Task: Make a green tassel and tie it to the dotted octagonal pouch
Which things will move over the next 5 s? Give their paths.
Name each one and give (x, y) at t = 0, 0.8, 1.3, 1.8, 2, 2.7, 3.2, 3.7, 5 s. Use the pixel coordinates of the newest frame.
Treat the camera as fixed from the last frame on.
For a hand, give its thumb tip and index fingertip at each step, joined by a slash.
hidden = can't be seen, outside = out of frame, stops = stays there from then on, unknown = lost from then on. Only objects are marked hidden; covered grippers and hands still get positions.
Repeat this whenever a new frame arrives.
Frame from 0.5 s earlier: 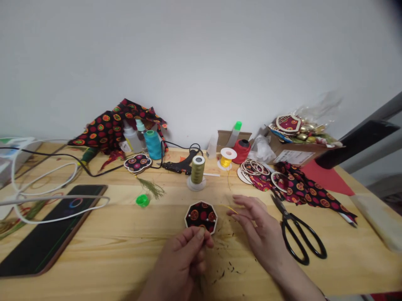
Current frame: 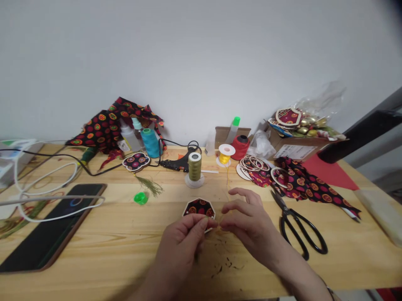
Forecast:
black scissors: (296, 222) (291, 221) (290, 221) (246, 259) (236, 253) (229, 233) (230, 233) (233, 239) (291, 229)
olive green thread bundle: (197, 258) (193, 265) (185, 268) (184, 269) (181, 271) (181, 272) (181, 272) (181, 272) (207, 243)
short piece of yellow cord: (218, 224) (209, 225) (202, 225) (201, 223) (199, 223) (200, 227) (200, 226) (200, 227) (215, 241)
left hand: (210, 218)/(214, 224) (206, 221)/(211, 230) (199, 223)/(204, 231) (197, 224)/(202, 229) (196, 224)/(201, 229) (197, 228)/(201, 235) (197, 228)/(202, 236) (195, 227)/(200, 235) (214, 240)/(219, 251)
right hand: (226, 220)/(222, 228) (300, 225)/(298, 218) (300, 235)/(296, 222) (262, 260)/(239, 278) (248, 240)/(225, 274) (239, 220)/(219, 251) (238, 221)/(221, 250) (229, 237)/(227, 260) (222, 243)/(219, 249)

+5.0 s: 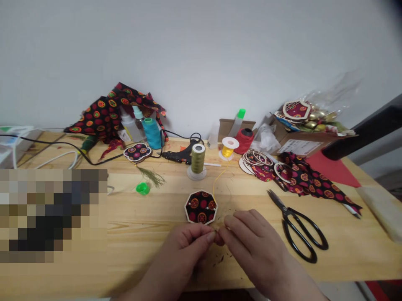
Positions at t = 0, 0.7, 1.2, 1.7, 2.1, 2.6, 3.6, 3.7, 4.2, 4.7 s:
olive green thread bundle: (210, 233) (210, 230) (209, 226) (209, 227) (212, 234) (211, 231) (209, 228) stops
short piece of yellow cord: (218, 232) (218, 234) (215, 225) (216, 228) (219, 234) (220, 232) (233, 228) (232, 228) (228, 229) (224, 230)
left hand: (217, 231)/(222, 242) (215, 229)/(219, 242) (216, 226)/(219, 240) (212, 229)/(217, 241) (215, 233)/(220, 245) (216, 232)/(218, 247) (214, 232)/(218, 238) (214, 231)/(217, 238) (213, 228)/(210, 241) (212, 227)/(207, 241)
right hand: (226, 234)/(222, 240) (217, 233)/(219, 236) (216, 227)/(217, 227) (217, 225)/(216, 226) (216, 236)/(218, 237) (218, 239)/(213, 228) (233, 226)/(237, 226) (233, 225)/(235, 224) (231, 228)/(232, 225) (229, 230)/(229, 228)

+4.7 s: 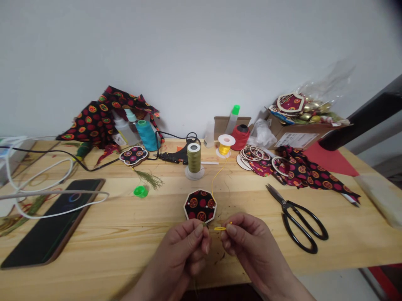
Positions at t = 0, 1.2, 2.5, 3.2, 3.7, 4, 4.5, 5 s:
olive green thread bundle: (205, 225) (214, 242) (216, 242) (211, 233) (212, 234) (212, 238) stops
short piece of yellow cord: (221, 228) (222, 240) (224, 241) (239, 216) (242, 210) stops
left hand: (210, 226)/(206, 240) (216, 237)/(214, 256) (220, 240)/(217, 257) (214, 235)/(206, 248) (214, 232)/(210, 248) (214, 234)/(211, 255) (215, 235)/(212, 259) (216, 233)/(216, 249)
right hand: (227, 228)/(227, 225) (222, 240)/(215, 250) (229, 240)/(223, 253) (238, 217)/(232, 222) (220, 230)/(209, 232) (218, 238)/(209, 241) (224, 241)/(221, 256) (224, 237)/(221, 248)

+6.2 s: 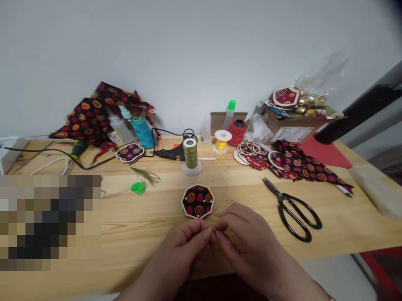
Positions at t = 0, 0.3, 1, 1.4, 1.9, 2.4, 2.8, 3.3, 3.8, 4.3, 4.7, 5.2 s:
olive green thread bundle: (212, 229) (212, 226) (213, 228) (214, 228) (211, 225) (208, 220) (207, 218) (208, 219) (208, 219) (209, 222) (211, 224) (213, 227)
short piece of yellow cord: (237, 203) (237, 203) (237, 203) (237, 203) (237, 203) (237, 203) (237, 203) (243, 206) (245, 207) (214, 227) (211, 229) (212, 231)
left hand: (216, 226)/(214, 244) (215, 225)/(215, 243) (214, 229)/(219, 246) (216, 227)/(215, 243) (213, 226)/(211, 241) (211, 223)/(209, 235) (208, 222)/(208, 232) (209, 223)/(208, 234) (210, 223)/(209, 234) (211, 222)/(211, 237) (209, 227)/(212, 242) (208, 233)/(222, 246)
right hand: (223, 229)/(219, 238) (219, 226)/(217, 233) (220, 228)/(208, 227) (219, 231)/(213, 234) (213, 224)/(214, 230) (243, 199)/(236, 198) (245, 213)/(238, 195) (247, 205)/(243, 207) (245, 206)/(247, 215) (217, 227)/(222, 235) (213, 228)/(215, 236) (213, 226)/(217, 235)

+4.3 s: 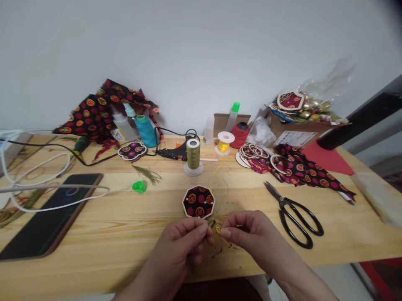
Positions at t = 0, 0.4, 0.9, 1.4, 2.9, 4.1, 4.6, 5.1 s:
olive green thread bundle: (211, 224) (213, 226) (215, 229) (215, 232) (217, 229) (215, 228) (206, 224) (210, 229)
short piece of yellow cord: (219, 230) (215, 233) (217, 235) (217, 236) (218, 228) (215, 226) (208, 228) (207, 230)
left hand: (213, 224)/(213, 240) (211, 230)/(213, 245) (209, 236)/(223, 249) (208, 239)/(223, 250) (216, 232)/(217, 250) (215, 231)/(226, 236) (211, 222)/(213, 232) (213, 228)/(214, 238)
right hand: (219, 230)/(224, 237) (215, 230)/(217, 239) (215, 229)/(218, 238) (214, 230)/(218, 236) (219, 227)/(222, 227) (212, 227)/(215, 228) (215, 228)/(213, 226) (211, 232)/(209, 235)

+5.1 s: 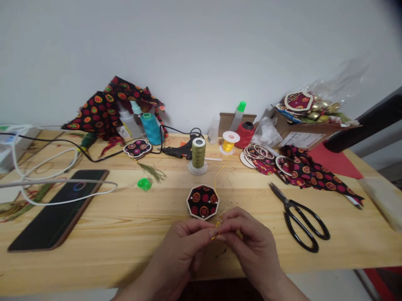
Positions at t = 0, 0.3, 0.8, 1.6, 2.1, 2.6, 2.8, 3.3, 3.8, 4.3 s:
olive green thread bundle: (215, 229) (212, 226) (219, 238) (214, 228) (217, 234) (219, 240) (220, 242) (221, 239) (220, 239) (218, 233)
short piece of yellow cord: (217, 230) (217, 230) (221, 244) (216, 228) (219, 229) (221, 234) (222, 237) (223, 236) (223, 236) (221, 230)
left hand: (219, 228)/(219, 238) (216, 225)/(215, 236) (222, 237)/(225, 248) (218, 227)/(217, 239) (219, 233)/(225, 242) (223, 239)/(227, 252) (224, 239)/(229, 252) (225, 241)/(230, 253) (225, 240)/(229, 250) (219, 236)/(226, 234)
right hand: (217, 232)/(216, 235) (225, 219)/(220, 221) (218, 227)/(220, 236) (225, 231)/(216, 237) (215, 237)/(222, 237) (217, 242)/(220, 233) (219, 246)/(223, 238) (219, 246)/(225, 237) (218, 245)/(225, 238) (218, 237)/(224, 233)

